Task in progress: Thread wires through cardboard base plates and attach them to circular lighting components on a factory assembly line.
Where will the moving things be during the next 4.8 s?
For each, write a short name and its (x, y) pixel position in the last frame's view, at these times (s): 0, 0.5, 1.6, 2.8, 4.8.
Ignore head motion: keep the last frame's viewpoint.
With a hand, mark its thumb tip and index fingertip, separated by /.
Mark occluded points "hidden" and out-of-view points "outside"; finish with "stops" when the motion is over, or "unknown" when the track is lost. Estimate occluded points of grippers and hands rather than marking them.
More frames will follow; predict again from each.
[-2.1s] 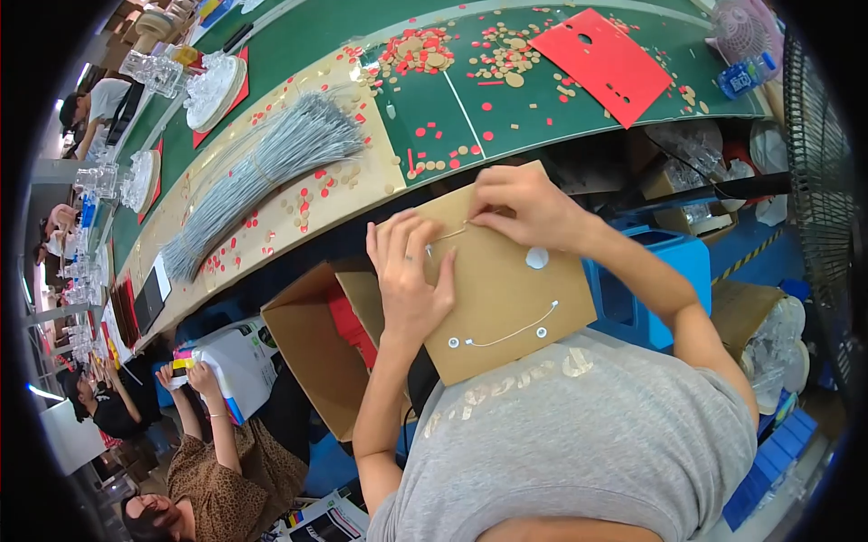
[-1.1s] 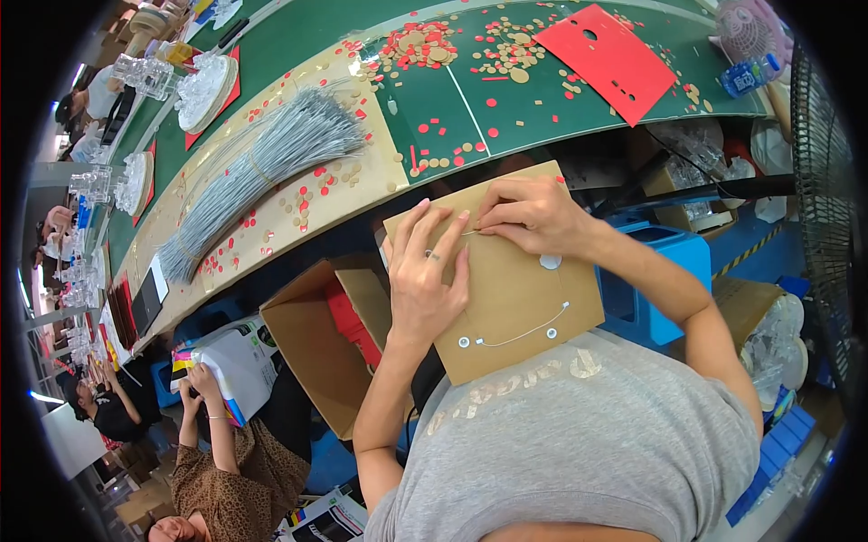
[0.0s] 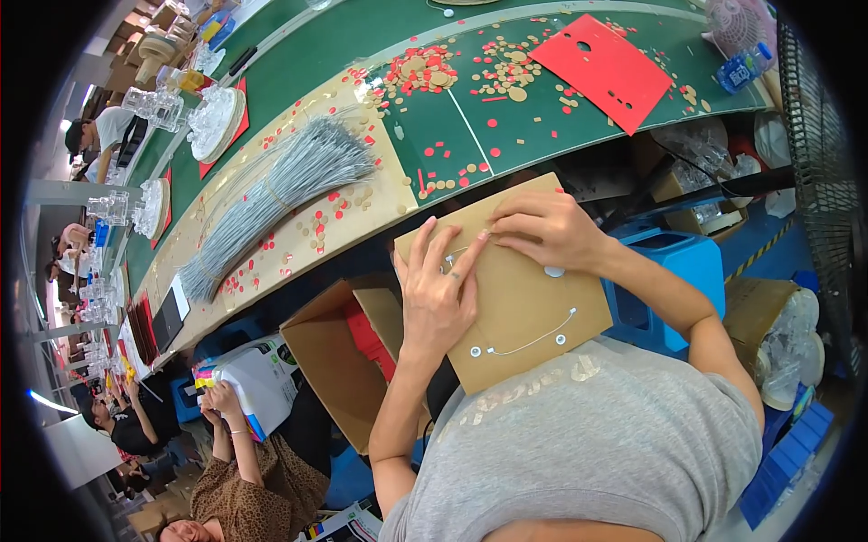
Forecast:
wired cardboard plate with lamp attached: (509, 285) (505, 285) (507, 281) (526, 184) hidden
clear lamp with round white base: hidden hidden hidden (357, 9) (339, 299)
thin silver wire: (534, 340) (535, 339) (534, 334) (559, 294) hidden
left hand: (467, 267)/(486, 233) (468, 266)/(480, 238) (469, 260)/(466, 226) (244, 249)/(232, 219) (301, 321)/(350, 248)
right hand: (502, 240)/(501, 227) (500, 245)/(496, 228) (510, 233)/(492, 224) (566, 224)/(559, 187) (540, 306)/(555, 297)

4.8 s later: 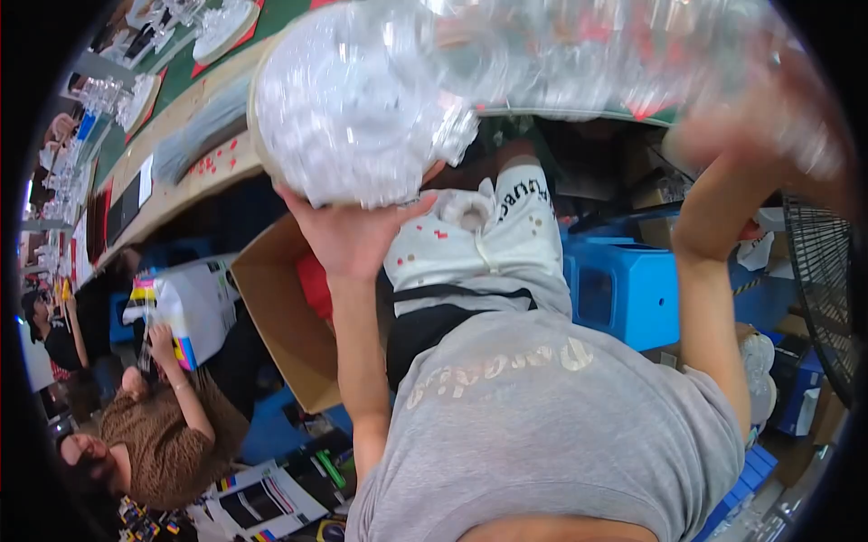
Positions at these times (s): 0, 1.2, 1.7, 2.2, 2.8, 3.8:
clear lamp with round white base: (364, 108) (501, 196) (518, 178) (520, 174) (507, 173) (480, 143)
red and brown cardboard plate: (643, 79) (643, 79) (643, 79) (643, 79) (638, 70) (505, 186)
left hand: (275, 194)/(355, 131) (414, 231)/(416, 204) (415, 198)/(418, 169) (395, 248)/(375, 233) (422, 224)/(433, 265) (386, 260)/(442, 248)
right hand: (596, 139)/(638, 84) (502, 299)/(487, 253) (486, 281)/(466, 218) (509, 279)/(474, 244) (638, 132)/(638, 103) (597, 229)/(599, 193)

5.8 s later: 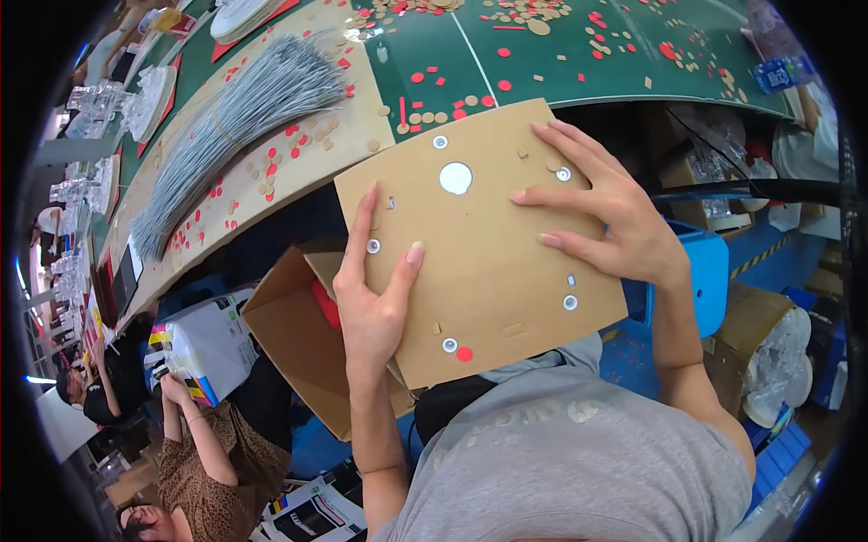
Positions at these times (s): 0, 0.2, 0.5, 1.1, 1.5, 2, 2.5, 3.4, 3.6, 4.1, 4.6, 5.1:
red and brown cardboard plate: (481, 244) (483, 240) (493, 229) (489, 227) (455, 239) (439, 251) (452, 254) (531, 265) (527, 280) (517, 256) (505, 232) (498, 221)
thin silver wire: hidden hidden hidden hidden hidden (247, 65) (268, 38) (667, 298) (730, 395) (723, 241) (716, 196) (720, 199)
left hand: (417, 249)/(377, 185) (419, 245)/(384, 184) (423, 279)/(437, 245) (522, 329)/(503, 248) (506, 314)/(498, 241) (520, 312)/(503, 237) (524, 303)/(513, 229) (529, 340)/(551, 264) (526, 351)/(560, 296) (518, 354)/(549, 294) (510, 350)/(545, 290) (511, 348)/(545, 288)
right hand: (557, 238)/(526, 199) (562, 243)/(531, 209) (567, 216)/(548, 193) (490, 14)/outside (311, 35)/(298, 22) (328, 22)/(331, 23) (353, 6)/(362, 3) unknown

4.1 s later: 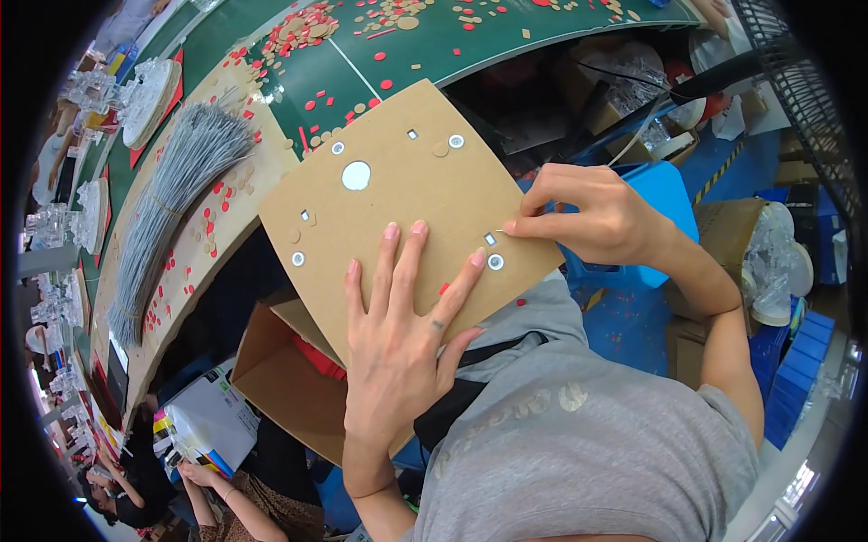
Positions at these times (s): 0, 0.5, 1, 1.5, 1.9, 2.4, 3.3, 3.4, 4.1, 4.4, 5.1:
red and brown cardboard plate: (408, 221) (400, 214) (396, 213) (395, 211) (397, 212) (378, 217) (414, 221) (414, 226) (425, 221) stops
thin silver wire: (637, 135) (607, 95) (614, 96) (579, 86) (586, 84) (600, 88) (574, 181) (573, 182) (563, 165) (563, 163) (556, 154)
left hand: (475, 330)/(480, 258) (464, 328)/(473, 255) (464, 326)/(473, 253) (466, 324)/(472, 242) (468, 322)/(476, 248) (452, 260)/(439, 223) (401, 307)/(381, 301) (384, 316)/(334, 268) (417, 323)/(349, 246) stops
right hand: (541, 224)/(514, 217) (536, 237)/(493, 217) (541, 232)/(492, 211) (541, 218)/(499, 201) (543, 219)/(495, 200) (522, 233)/(482, 212) (457, 287)/(423, 282) (455, 291)/(419, 290) (489, 291)/(435, 283) (487, 296)/(431, 288) (483, 282)/(434, 274)

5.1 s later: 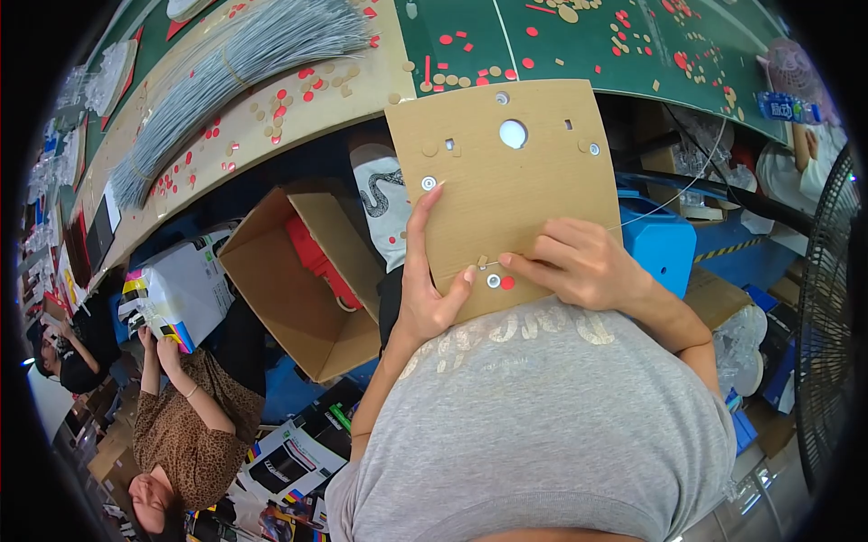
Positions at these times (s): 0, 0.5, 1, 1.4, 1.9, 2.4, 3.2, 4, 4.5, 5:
red and brown cardboard plate: (507, 198) (506, 197) (497, 196) (500, 197) (499, 199) (515, 195) (498, 206) (496, 208) (499, 211) (497, 216)
thin silver wire: (637, 218) (630, 221) (610, 228) (611, 231) (615, 233) (599, 234) (629, 227) (633, 228) (636, 225) (650, 183)
left hand: (465, 277)/(432, 186) (464, 287)/(421, 183) (469, 280)/(463, 218) (452, 271)/(450, 277) (440, 214)/(430, 161) (524, 263)/(556, 208) (511, 219)/(537, 157) (520, 225)/(536, 153) (524, 229)/(534, 147) (526, 171)/(538, 152)
right hand: (534, 274)/(505, 255) (523, 277)/(496, 260) (514, 279)/(490, 264) (507, 278)/(493, 262) (521, 274)/(515, 257) (722, 132)/(715, 107) (581, 159)/(565, 141) (581, 163)/(562, 139) (596, 173)/(580, 149) (560, 202)/(560, 187)

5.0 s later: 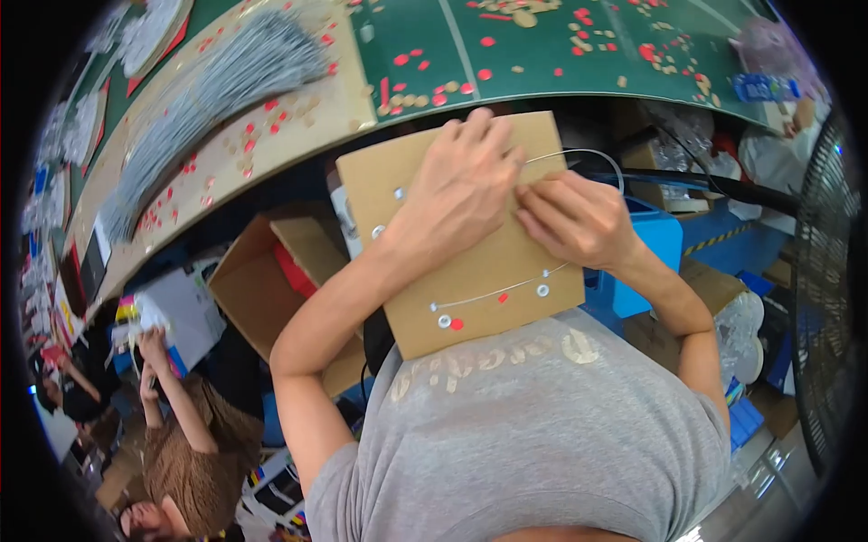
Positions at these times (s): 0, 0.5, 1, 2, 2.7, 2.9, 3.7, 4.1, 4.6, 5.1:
red and brown cardboard plate: (465, 230) (468, 238) (465, 240) (474, 237) (476, 235) (476, 232) (467, 213) stops
thin silver wire: (620, 183) (574, 260) (574, 197) (581, 246) (575, 244) (575, 241) (563, 184) (553, 175) (535, 173) (536, 189)
left hand: (491, 182)/(503, 162) (415, 194)/(411, 196) (400, 210)/(344, 138) (407, 201)/(372, 129) (408, 201)/(364, 126) (413, 207)/(393, 148) (352, 201)/(336, 201) (374, 193)/(382, 186) (360, 196)/(359, 204) (363, 180)/(378, 194)
right hand: (529, 210)/(526, 196) (465, 198)/(452, 181) (474, 191)/(427, 184) (485, 207)/(433, 184) (476, 201)/(434, 179) (475, 200)/(436, 183) (541, 222)/(563, 184) (544, 215)/(560, 180) (538, 220)/(547, 180) (541, 246)/(550, 217)

